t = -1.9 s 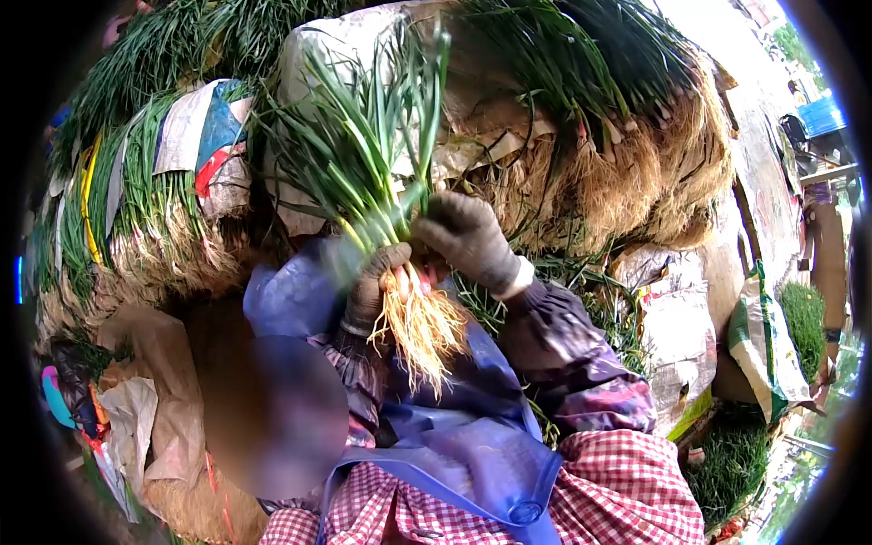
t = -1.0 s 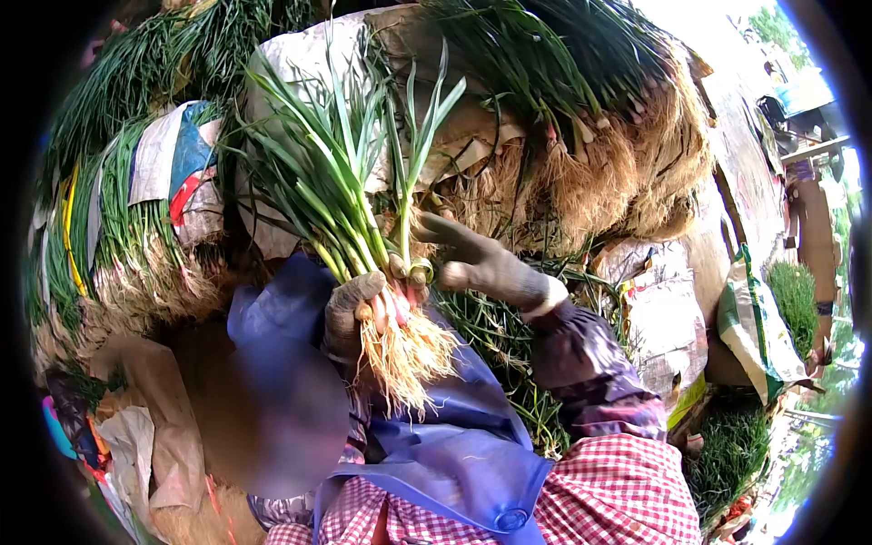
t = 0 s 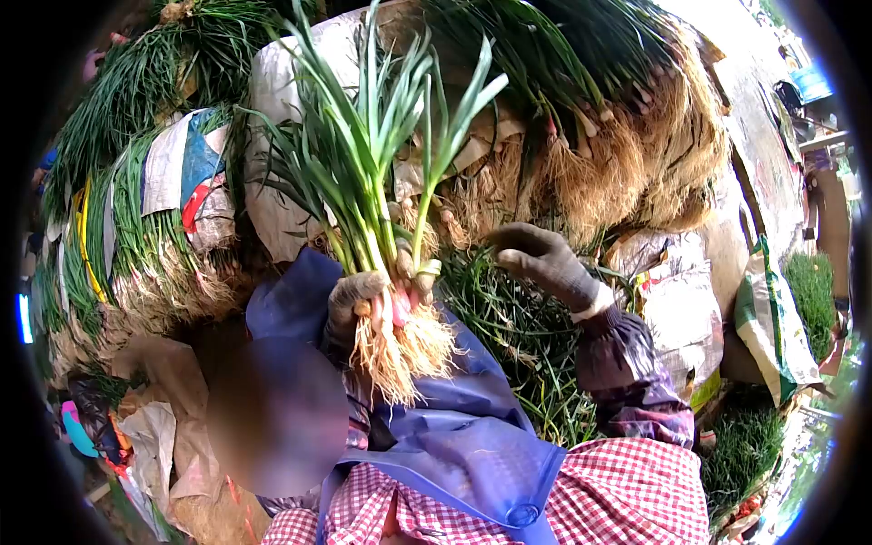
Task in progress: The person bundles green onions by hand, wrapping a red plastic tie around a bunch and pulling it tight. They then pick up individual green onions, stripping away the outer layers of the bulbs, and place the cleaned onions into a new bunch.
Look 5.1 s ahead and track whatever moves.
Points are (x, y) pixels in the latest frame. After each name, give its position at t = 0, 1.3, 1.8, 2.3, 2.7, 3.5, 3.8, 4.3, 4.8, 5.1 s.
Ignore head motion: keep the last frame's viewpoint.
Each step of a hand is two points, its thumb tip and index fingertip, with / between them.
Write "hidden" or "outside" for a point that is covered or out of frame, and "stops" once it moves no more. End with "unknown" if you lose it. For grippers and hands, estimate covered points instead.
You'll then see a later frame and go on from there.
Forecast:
bunch of green onions: (371, 245) (390, 188) (376, 197) (368, 230) (360, 238) stops
green onion: hidden (586, 89) (542, 95) (392, 199) (396, 214) (405, 197) (385, 204) hidden hidden hidden
green onion: hidden hidden hidden (495, 188) (495, 188) (495, 188) (495, 188) (424, 194) (404, 219) (376, 221)
green onion: hidden hidden hidden hidden hidden (473, 183) (473, 183) (473, 183) (470, 178) (424, 184)
left hand: (375, 280)/(410, 269) (405, 216)/(432, 217) (401, 228)/(427, 230) (377, 252)/(397, 262) (367, 259)/(394, 260) (375, 251)/(398, 253) (362, 259)/(399, 252) (371, 256)/(398, 256) (361, 261)/(397, 257) (364, 258)/(397, 253)
right hand: (507, 252)/(490, 234) (588, 122)/(603, 121) (521, 153)/(537, 158) (491, 246)/(489, 240) (437, 294)/(432, 278) (478, 285)/(474, 277) (510, 205)/(526, 198) (430, 230)/(435, 226) (491, 217)/(499, 213) (440, 240)/(454, 239)

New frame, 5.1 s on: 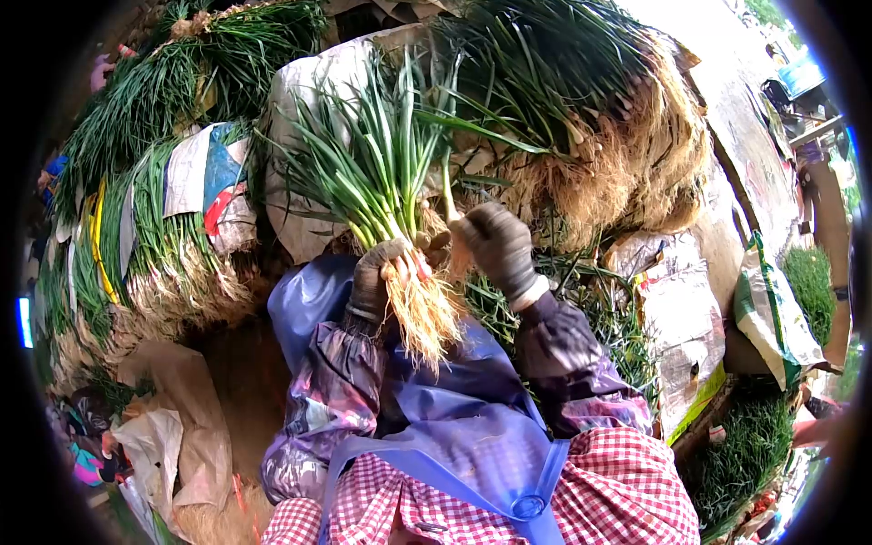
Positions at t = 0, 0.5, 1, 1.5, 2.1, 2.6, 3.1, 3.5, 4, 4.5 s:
green onion: (447, 177) (432, 193) (428, 197) hidden hidden hidden hidden hidden hidden hidden
green onion: hidden hidden hidden hidden hidden hidden hidden (513, 126) (433, 195) (436, 193)
left hand: (395, 241)/(422, 239) (378, 248)/(408, 251) (397, 250)/(426, 251) (392, 242)/(419, 240) (374, 255)/(407, 230) (383, 243)/(419, 232) (382, 246)/(418, 234) (388, 245)/(424, 230) (381, 247)/(423, 236) (382, 246)/(420, 238)
right hand: (458, 229)/(470, 228) (436, 184)/(425, 193) (428, 196)/(441, 188) (522, 280)/(523, 274) (537, 276)/(538, 276) (532, 175)/(536, 169) (510, 282)/(505, 281) (527, 170)/(537, 170) (492, 200)/(485, 203) (480, 219)/(488, 223)

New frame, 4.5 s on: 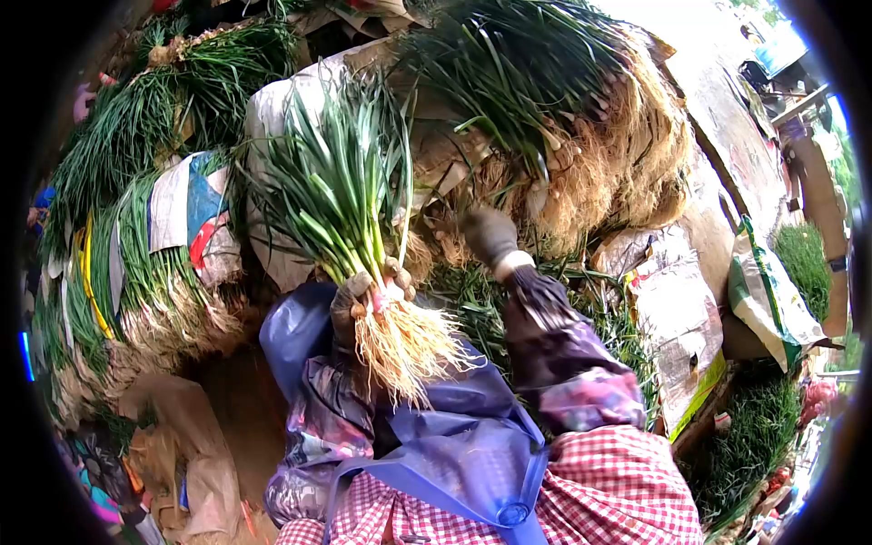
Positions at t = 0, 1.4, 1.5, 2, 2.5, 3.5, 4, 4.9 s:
green onion: hidden (418, 215) (421, 218) (453, 185) (417, 177) (425, 207) (406, 220) hidden
green onion: hidden (508, 173) (508, 173) (508, 173) (508, 173) (508, 173) (510, 174) (417, 224)
left hand: (357, 277)/(395, 265) (366, 281)/(398, 275) (368, 277)/(399, 282) (385, 282)/(408, 274) (386, 282)/(408, 279) (367, 277)/(404, 267) (362, 272)/(392, 259) (358, 281)/(399, 269)
right hand: (459, 236)/(467, 240) (501, 256)/(506, 245) (478, 268)/(481, 257) (439, 210)/(437, 209) (410, 195)/(422, 182) (427, 226)/(425, 223) (522, 230)/(537, 217) (455, 257)/(454, 247)

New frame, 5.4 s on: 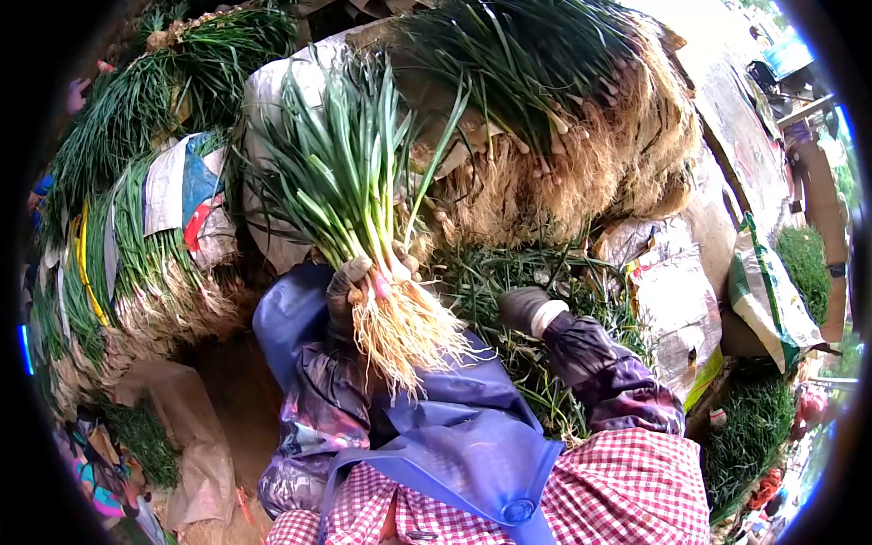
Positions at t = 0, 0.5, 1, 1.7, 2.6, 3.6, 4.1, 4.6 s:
green onion: (418, 202) (376, 194) hidden hidden hidden hidden hidden hidden
green onion: hidden hidden hidden hidden (493, 114) (416, 205) (412, 194) (404, 206)
left hand: (361, 259)/(390, 256) (345, 265)/(372, 254) (357, 251)/(393, 241) (366, 259)/(388, 264) (357, 258)/(382, 253) (372, 261)/(402, 255) (371, 261)/(400, 262) (355, 259)/(381, 263)
right hand: (507, 321)/(502, 314) (482, 239)/(488, 244) (476, 132)/(491, 132) (399, 196)/(408, 186) (508, 157)/(522, 154) (484, 235)/(475, 240) (418, 208)/(427, 185) (499, 313)/(506, 301)

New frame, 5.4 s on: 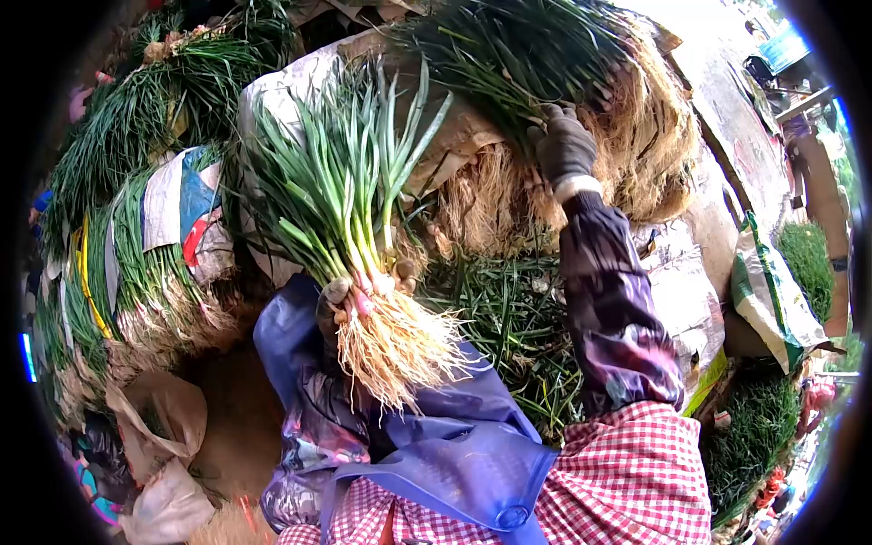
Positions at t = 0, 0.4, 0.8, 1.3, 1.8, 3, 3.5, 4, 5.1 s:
green onion: (525, 109) (444, 176) (437, 245) hidden hidden hidden hidden hidden hidden
green onion: hidden hidden hidden hidden (483, 131) (393, 216) (385, 234) hidden hidden
left hand: (341, 273)/(365, 267) (323, 284)/(341, 273) (330, 285)/(348, 281) (321, 293)/(342, 298) (330, 289)/(350, 302) (355, 284)/(377, 295) (336, 285)/(359, 280) (345, 281)/(365, 292) (355, 285)/(395, 275)
right hand: (540, 122)/(547, 113) (499, 221)/(505, 216) (496, 289)/(503, 285) (495, 194)/(499, 194) (490, 179)/(510, 172) (400, 227)/(400, 231) (504, 263)/(509, 265) (509, 294)/(513, 286) (413, 208)/(420, 211)

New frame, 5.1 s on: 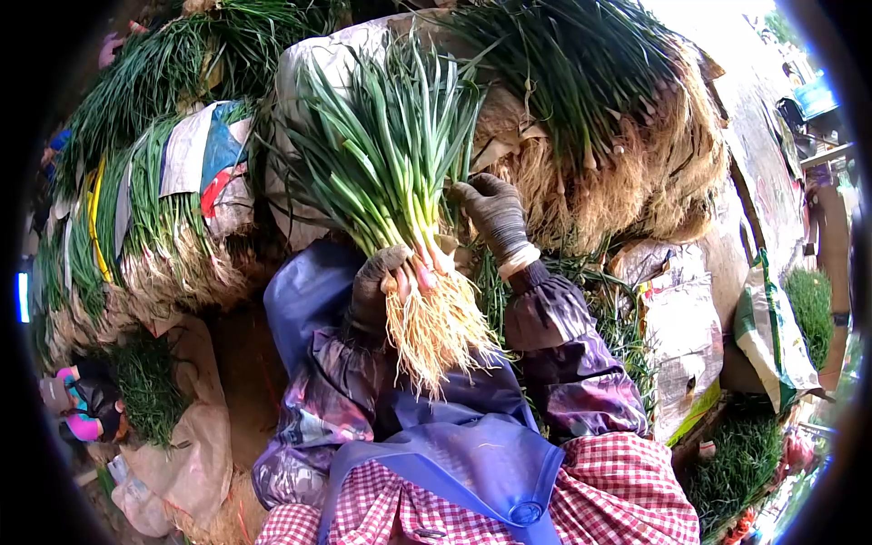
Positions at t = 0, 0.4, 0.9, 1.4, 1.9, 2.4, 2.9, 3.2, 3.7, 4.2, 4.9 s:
bunch of green onions: (401, 229) (399, 226) (372, 244) (259, 262) (164, 312) (89, 401) hidden hidden hidden (142, 519) (132, 404)
left hand: (393, 252)/(433, 248) (397, 243)/(408, 273) (330, 287)/(368, 281) (223, 409)/(248, 362) (155, 473)/(161, 424) unknown
right hand: (456, 186)/(460, 191) (453, 181)/(454, 182) (499, 302)/(504, 303) (323, 266)/(325, 223) (370, 327)/(341, 265) (272, 278)/(269, 267) (395, 214)/(394, 214) (509, 280)/(506, 261) (183, 196)/(178, 157) (252, 92)/(266, 86) (191, 489)/(140, 457)

